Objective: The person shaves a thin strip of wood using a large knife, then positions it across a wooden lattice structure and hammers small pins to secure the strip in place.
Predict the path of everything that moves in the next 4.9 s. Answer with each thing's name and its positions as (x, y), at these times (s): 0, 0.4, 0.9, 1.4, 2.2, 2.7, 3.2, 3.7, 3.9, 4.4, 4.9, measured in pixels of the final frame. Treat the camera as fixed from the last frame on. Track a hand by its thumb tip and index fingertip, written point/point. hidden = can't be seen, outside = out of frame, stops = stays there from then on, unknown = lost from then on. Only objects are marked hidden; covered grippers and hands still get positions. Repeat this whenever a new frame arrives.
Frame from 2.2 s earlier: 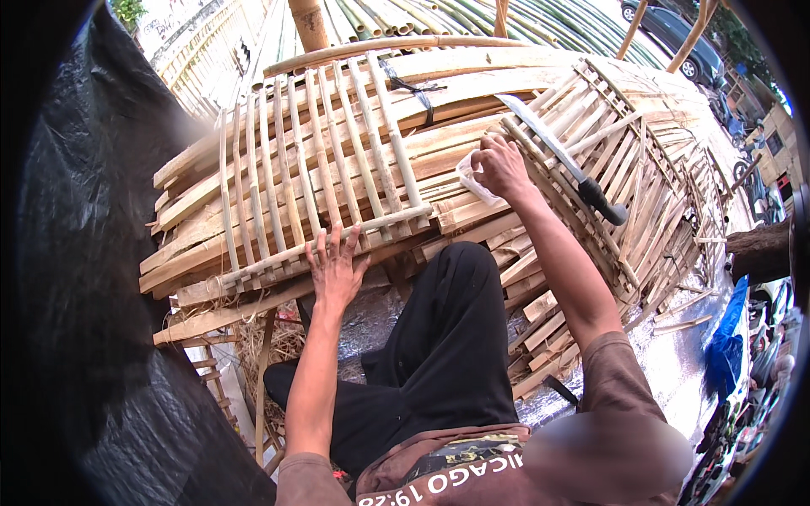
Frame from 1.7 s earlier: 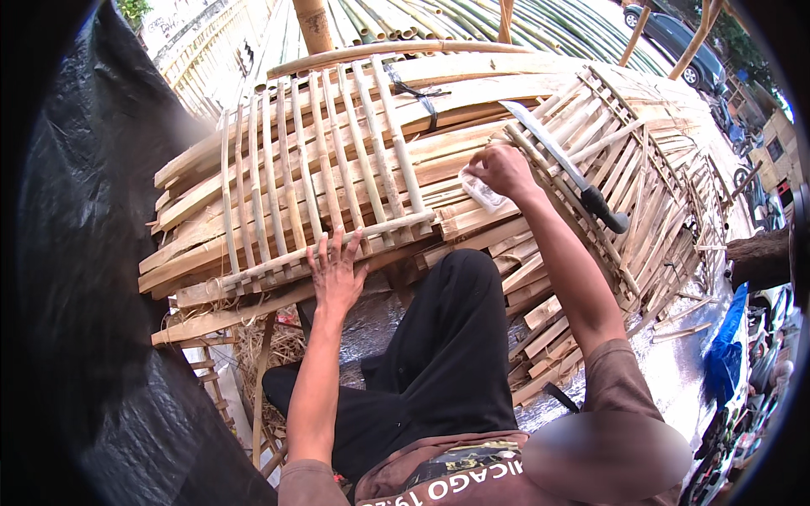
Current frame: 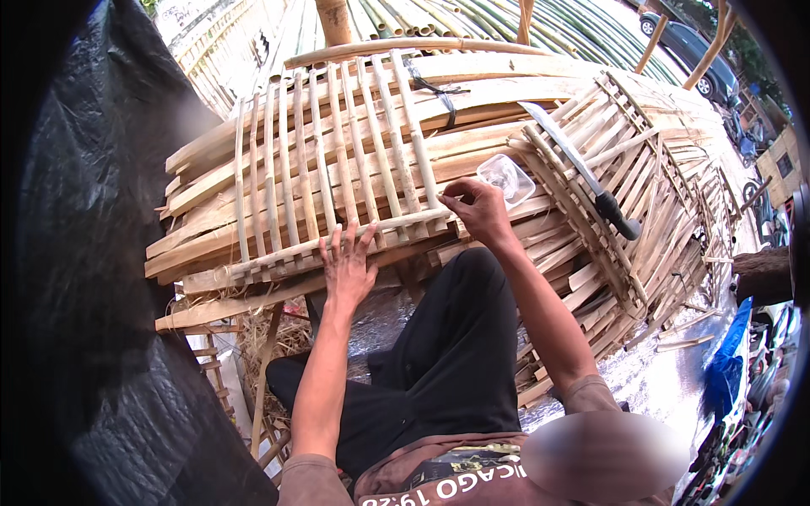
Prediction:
left hand: (374, 266)/(371, 225) (374, 266)/(374, 224) (391, 254)/(375, 218) (433, 215)/(431, 200) (429, 219)/(433, 210) (430, 217)/(438, 211) (427, 221)/(433, 211) (426, 222)/(433, 213) (425, 222)/(434, 213) (432, 216)/(434, 207) (435, 213)/(437, 190)

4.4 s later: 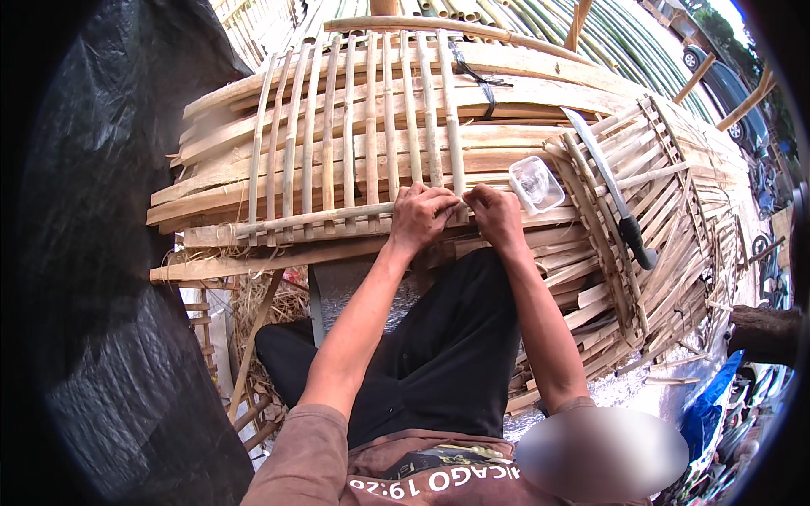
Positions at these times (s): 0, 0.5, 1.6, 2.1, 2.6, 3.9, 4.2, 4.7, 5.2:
wooden-handled hammer: hidden hidden hidden (479, 325) hidden (507, 224) (501, 220) (507, 222) (508, 216)
left hand: (454, 206)/(457, 197) (458, 203)/(464, 180) (454, 191)/(454, 182) (452, 189)/(453, 180) (458, 196)/(459, 185) (462, 200)/(453, 164) (460, 201)/(450, 162) stops
right hand: (468, 197)/(468, 195) (468, 196)/(468, 195) (502, 399)/(514, 384) (474, 373)/(489, 354) (494, 359)/(504, 354) (517, 279)/(526, 264) (516, 274)/(524, 262) (519, 274)/(525, 262) (519, 270)/(526, 256)

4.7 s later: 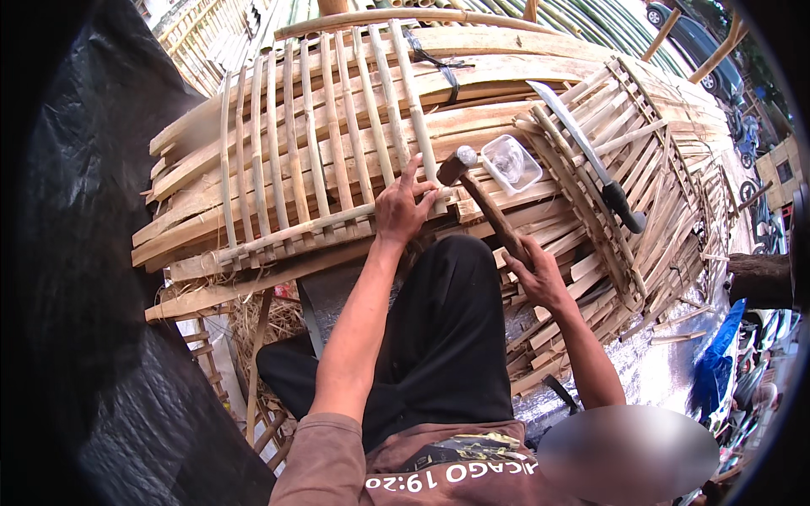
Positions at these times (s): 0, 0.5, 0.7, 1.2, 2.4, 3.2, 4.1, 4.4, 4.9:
wooden-handled hammer: (486, 206) (487, 201) (479, 208) (484, 199) (501, 188) (491, 191) (491, 198) (502, 186) (498, 195)

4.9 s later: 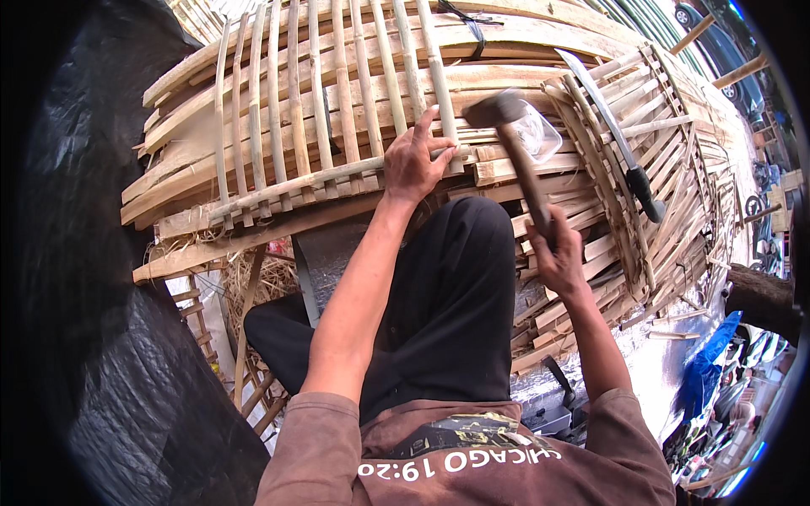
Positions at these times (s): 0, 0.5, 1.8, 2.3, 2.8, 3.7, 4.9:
bamboo lattice panel: (319, 97) (319, 97) (324, 86) (319, 87) (317, 86) (269, 80) (254, 80)
wooden-handled hammer: (520, 162) (507, 170) (558, 276) (527, 329) (524, 347) hidden hidden
left hand: (454, 148)/(432, 106) (454, 149)/(435, 107) (404, 188)/(401, 130) (372, 190)/(380, 140) (374, 189)/(384, 140) (325, 156)/(334, 121) (329, 142)/(328, 127)
right hand: (530, 225)/(535, 209) (525, 225)/(532, 210) (551, 317)/(560, 306) (530, 361)/(540, 349) (531, 331)/(541, 320) (446, 189)/(467, 153) (448, 187)/(461, 158)

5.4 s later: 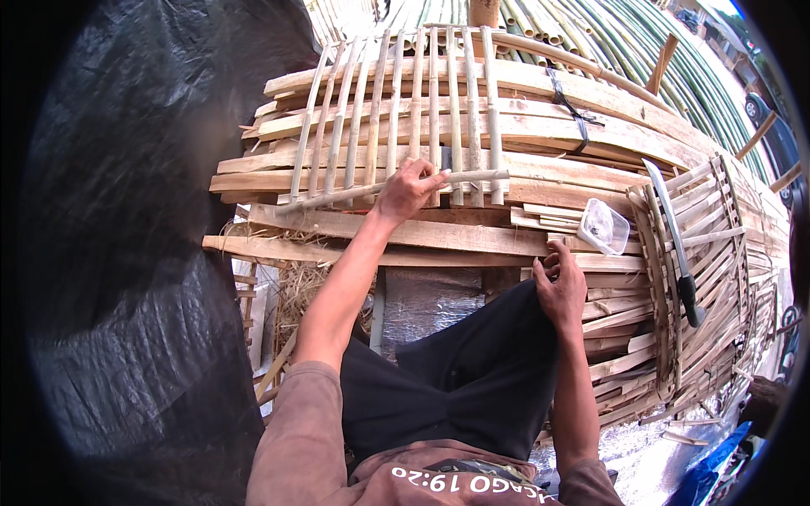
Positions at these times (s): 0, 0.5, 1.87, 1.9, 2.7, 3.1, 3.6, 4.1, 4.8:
wooden-handled hammer: hidden hidden hidden hidden (552, 416) (567, 414) (564, 207) (537, 210) (532, 194)
left hand: (440, 188)/(452, 179) (440, 191)/(451, 182) (430, 194)/(446, 187) (432, 194)/(447, 187) (448, 208)/(447, 186) (448, 207)/(449, 186) (442, 201)/(448, 184) stops
right hand: (537, 263)/(552, 243) (536, 264)/(551, 244) (555, 285)/(565, 269) (560, 294)/(571, 279) (546, 432)/(565, 414) (551, 446)/(561, 441) (574, 271)/(585, 255) (550, 245)/(558, 232) (552, 235)/(560, 219)

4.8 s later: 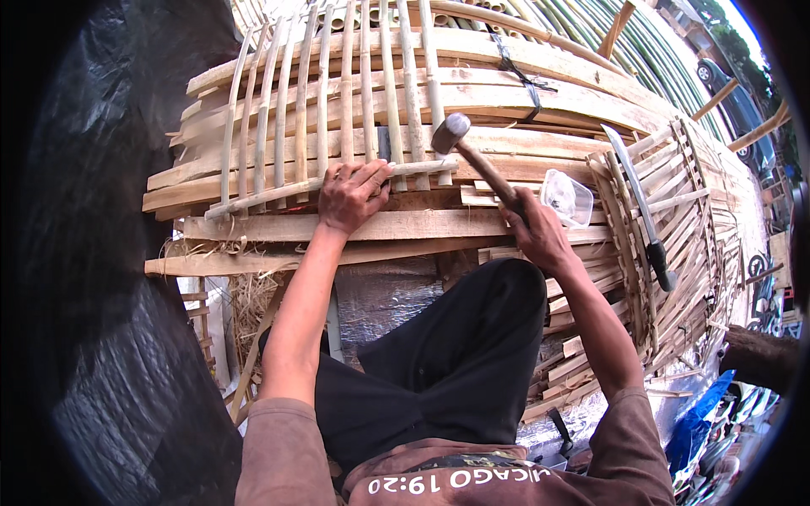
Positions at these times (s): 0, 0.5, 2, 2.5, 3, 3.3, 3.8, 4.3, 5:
wooden-handled hammer: (483, 170) (502, 162) (501, 174) (509, 171) (485, 190) (490, 189) (501, 189) (459, 192) (471, 193)
right hand: (510, 212)/(517, 194) (517, 213)/(524, 190) (513, 214)/(520, 208) (512, 215)/(522, 208) (466, 238)/(477, 234) (466, 238)/(478, 234) (467, 232)/(480, 229) (452, 233)/(465, 229) (466, 236)/(481, 227)

